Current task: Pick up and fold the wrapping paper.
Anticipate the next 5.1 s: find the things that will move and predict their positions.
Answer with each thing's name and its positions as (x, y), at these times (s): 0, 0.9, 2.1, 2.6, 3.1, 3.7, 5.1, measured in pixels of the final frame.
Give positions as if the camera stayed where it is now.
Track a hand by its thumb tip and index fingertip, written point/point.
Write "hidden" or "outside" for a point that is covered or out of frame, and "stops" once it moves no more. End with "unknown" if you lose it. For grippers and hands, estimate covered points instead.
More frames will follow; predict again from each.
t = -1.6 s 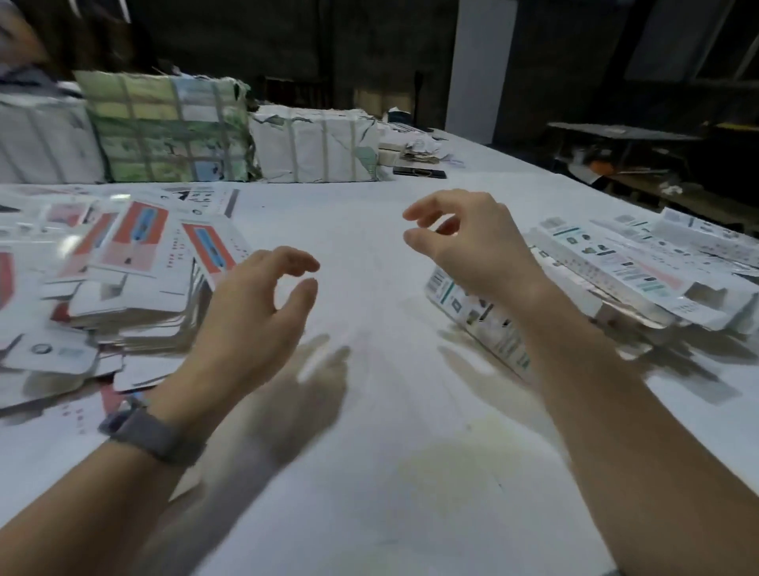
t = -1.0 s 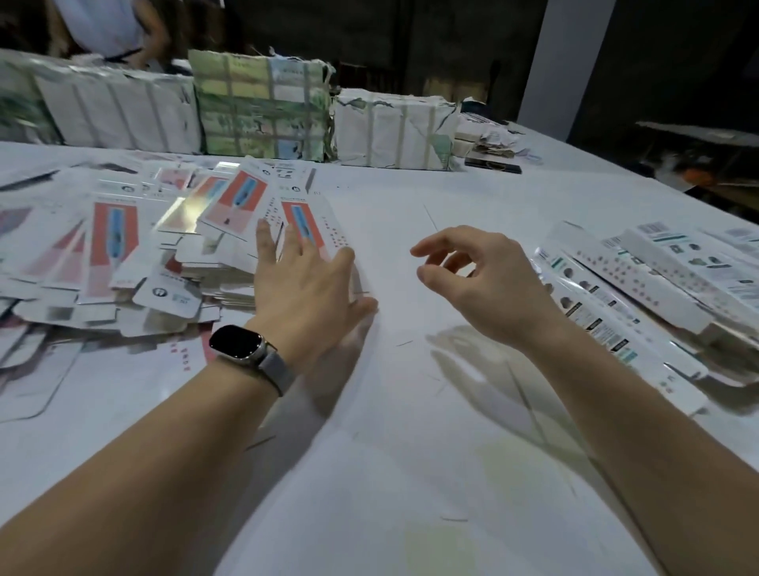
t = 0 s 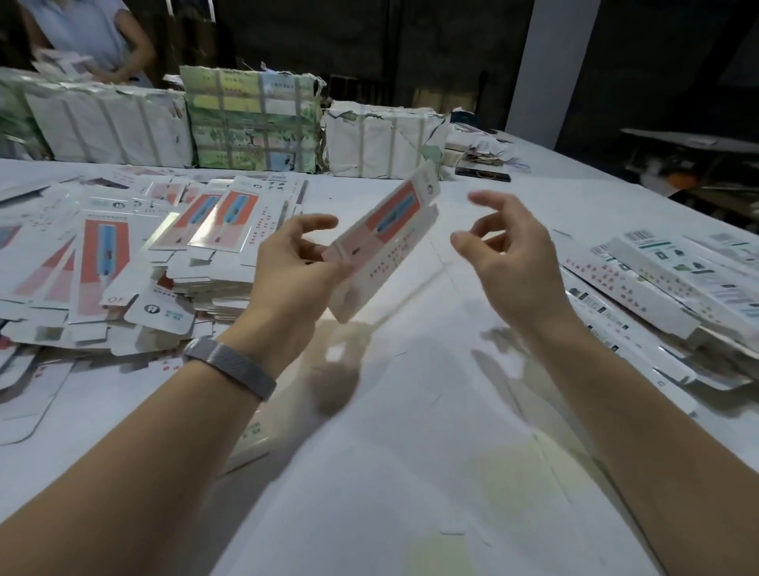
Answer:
white and pink toothbrush carton: (382, 241) (406, 292) (403, 343) (431, 361) (423, 355) (424, 369) (399, 393)
left hand: (345, 264)/(335, 220) (415, 230)/(477, 277) (414, 244)/(468, 291) (436, 260)/(416, 208) (406, 249)/(413, 216) (417, 250)/(407, 199) (450, 299)/(446, 210)
right hand: (453, 222)/(466, 188) (464, 236)/(474, 169) (434, 218)/(457, 248) (450, 218)/(490, 227) (437, 229)/(420, 214) (447, 240)/(442, 221) (454, 243)/(477, 256)

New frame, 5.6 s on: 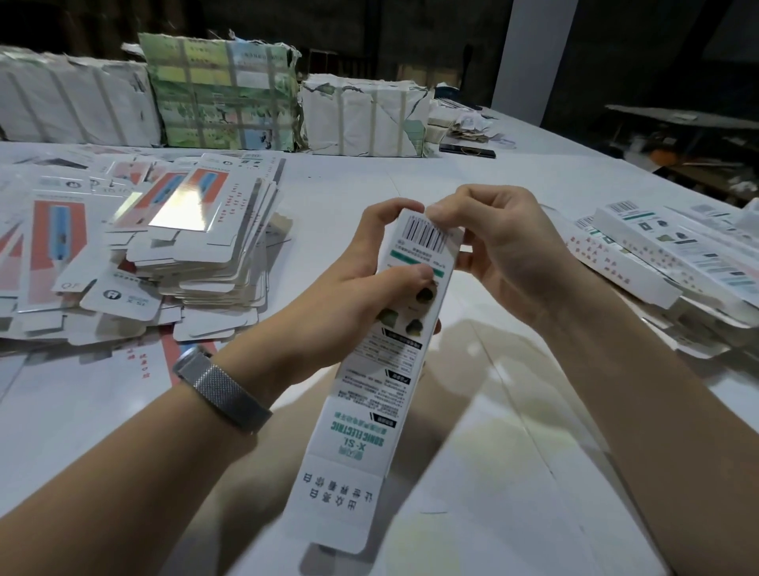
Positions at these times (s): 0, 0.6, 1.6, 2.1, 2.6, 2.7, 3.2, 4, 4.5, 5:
white and pink toothbrush carton: (379, 368) (370, 343) (577, 295) (599, 284) stops
white and pink toothbrush carton: (198, 203) (198, 203) (198, 203) (198, 203) (260, 185) (303, 168) (409, 256) (367, 285) (377, 303) (385, 305)
left hand: (420, 273)/(420, 217) (397, 247)/(392, 199) (346, 195)/(369, 190) (271, 242)/(244, 190) (242, 210)/(261, 180) (266, 201)/(280, 173) (386, 297)/(399, 226) (352, 180)/(411, 224) (451, 213)/(423, 214) (424, 228)/(410, 190)
right hand: (424, 213)/(450, 231) (426, 204)/(398, 200) (533, 274)/(523, 268) (430, 257)/(453, 262) (405, 260)/(422, 266) (405, 245)/(418, 251) (454, 182)/(468, 144) (409, 210)/(408, 169) (420, 194)/(446, 217) (440, 190)/(475, 208)

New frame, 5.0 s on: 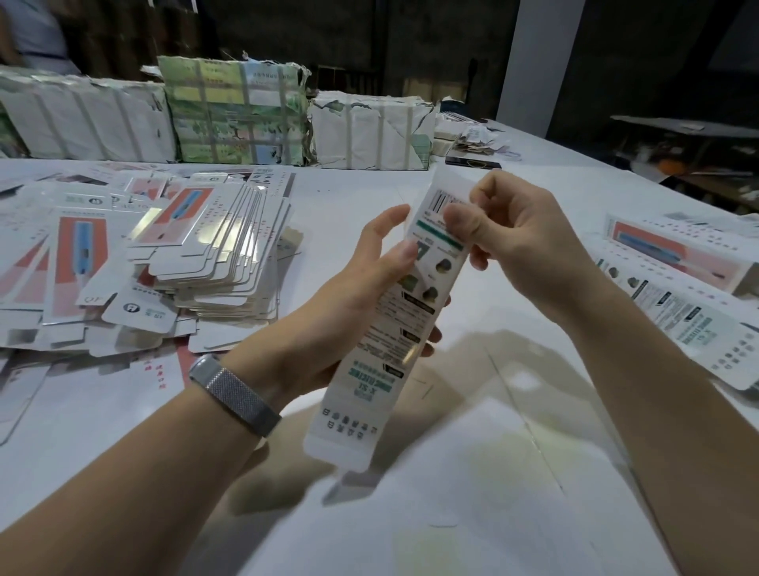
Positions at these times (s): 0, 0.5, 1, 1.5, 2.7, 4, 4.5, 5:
white and pink toothbrush carton: (394, 318) (423, 319) (418, 328) (398, 343) (390, 368) (498, 327) (587, 323) (587, 313)
left hand: (432, 244)/(418, 206) (418, 271)/(376, 174) (416, 280)/(400, 183) (413, 256)/(380, 167) (418, 275)/(423, 205) (388, 224)/(398, 195) (345, 216)/(361, 222) (261, 263)/(254, 216)
right hand: (448, 207)/(481, 223) (431, 212)/(443, 152) (426, 218)/(414, 181) (438, 236)/(455, 167) (446, 220)/(439, 241) (449, 278)/(461, 250) (536, 298)/(536, 265) (457, 266)/(452, 241)

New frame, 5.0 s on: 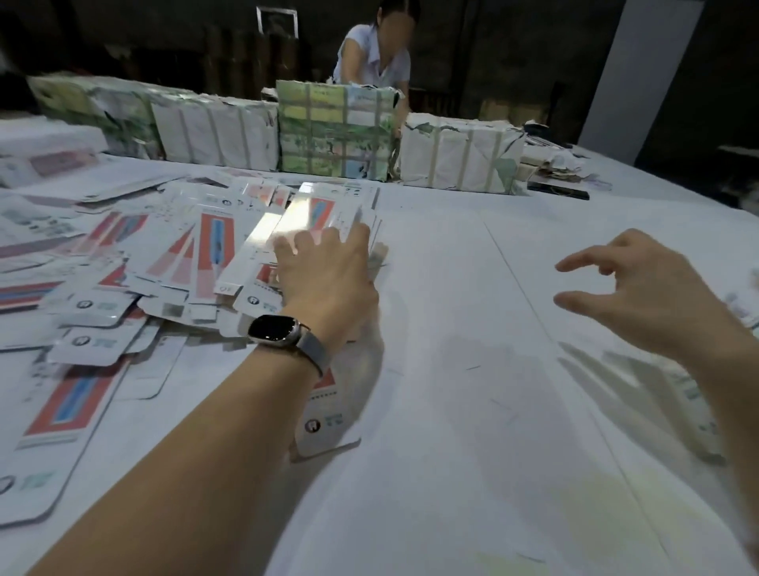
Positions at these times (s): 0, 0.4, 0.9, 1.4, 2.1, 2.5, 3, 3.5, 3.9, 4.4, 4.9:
white and pink toothbrush carton: (306, 226) (434, 226) (499, 274) (498, 316) (505, 348) (510, 359) (514, 360) (540, 366) (545, 355) (554, 379) (557, 385)
left hand: (359, 272)/(357, 229) (390, 227)/(413, 185) (488, 324)/(525, 248) (473, 223)/(551, 266) (489, 258)/(549, 313) (523, 267)/(550, 324) (525, 269)/(553, 325) (536, 274)/(535, 278) (511, 265)/(517, 208) (510, 274)/(508, 234) (519, 274)/(508, 212)
right hand: (552, 297)/(549, 271) (510, 290)/(509, 272) (517, 261)/(521, 240) (511, 265)/(554, 176) (506, 254)/(525, 244) (539, 272)/(559, 278) (552, 265)/(542, 283) (566, 251)/(585, 277) (553, 233)/(558, 214) (542, 245)/(523, 254) (554, 231)/(565, 262)

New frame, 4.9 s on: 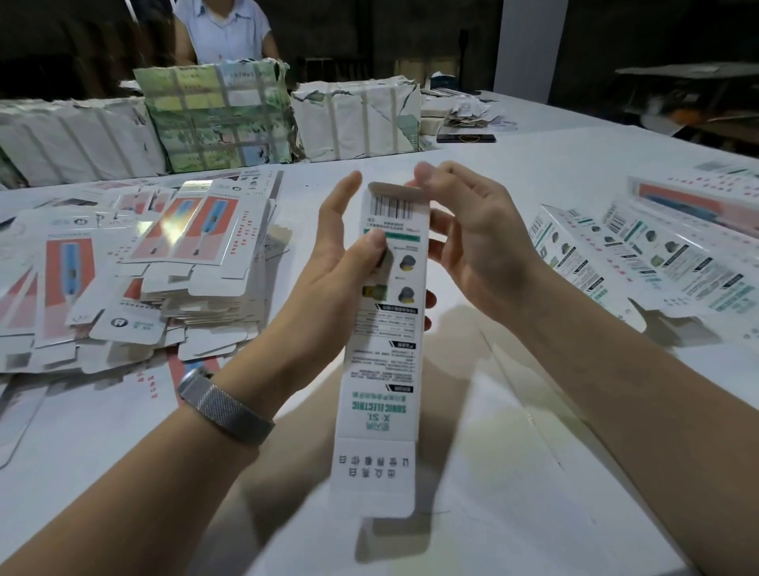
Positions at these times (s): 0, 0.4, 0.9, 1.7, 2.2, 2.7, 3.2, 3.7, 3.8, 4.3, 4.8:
white and pink toothbrush carton: (384, 344) (389, 362) (363, 362) (378, 330) (463, 295) (612, 275) (593, 274) stops
white and pink toothbrush carton: (216, 230) (216, 230) (216, 230) (216, 230) (216, 230) (216, 230) (216, 230) (343, 180) (384, 197) (370, 276) (352, 325)
left hand: (380, 232)/(361, 168) (409, 260)/(394, 200) (386, 244)/(381, 205) (332, 193)/(350, 184) (346, 212)/(352, 174) (352, 225)/(383, 234) (253, 264)/(220, 237) (302, 224)/(333, 208) (337, 246)/(367, 223) (378, 250)/(398, 232) (357, 274)/(367, 208)
right hand: (407, 179)/(423, 209) (404, 201)/(407, 215) (419, 185)/(396, 213) (343, 261)/(373, 173) (404, 252)/(412, 196) (552, 237)/(533, 236) (398, 273)/(387, 261) (394, 225)/(398, 178) (408, 198)/(432, 135) (393, 226)/(407, 139) (385, 226)/(381, 191)

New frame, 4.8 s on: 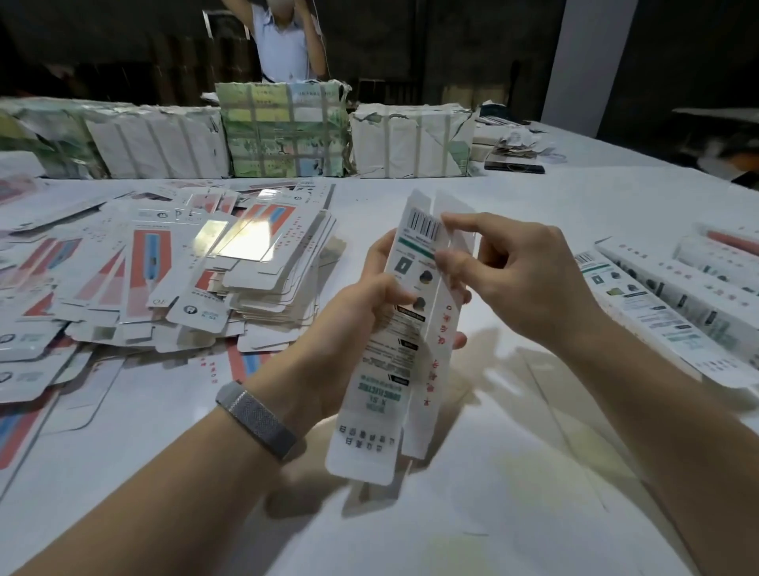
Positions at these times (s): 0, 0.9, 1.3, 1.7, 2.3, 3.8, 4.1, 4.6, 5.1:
white and pink toothbrush carton: (403, 338) (414, 348) (405, 367) (408, 374) (417, 373) (410, 392) (411, 393) (396, 384) (403, 351)
left hand: (418, 291)/(431, 230) (431, 257)/(417, 206) (394, 262)/(408, 228) (409, 250)/(395, 215) (419, 257)/(405, 238) (431, 271)/(433, 224) (435, 285)/(427, 210) (417, 264)/(425, 235) (404, 237)/(406, 211)
right hand: (444, 248)/(443, 215) (458, 206)/(491, 228) (431, 240)/(440, 204) (439, 249)/(422, 254) (440, 258)/(434, 228) (449, 233)/(439, 254) (454, 235)/(449, 251) (459, 232)/(435, 242) (436, 229)/(414, 212)

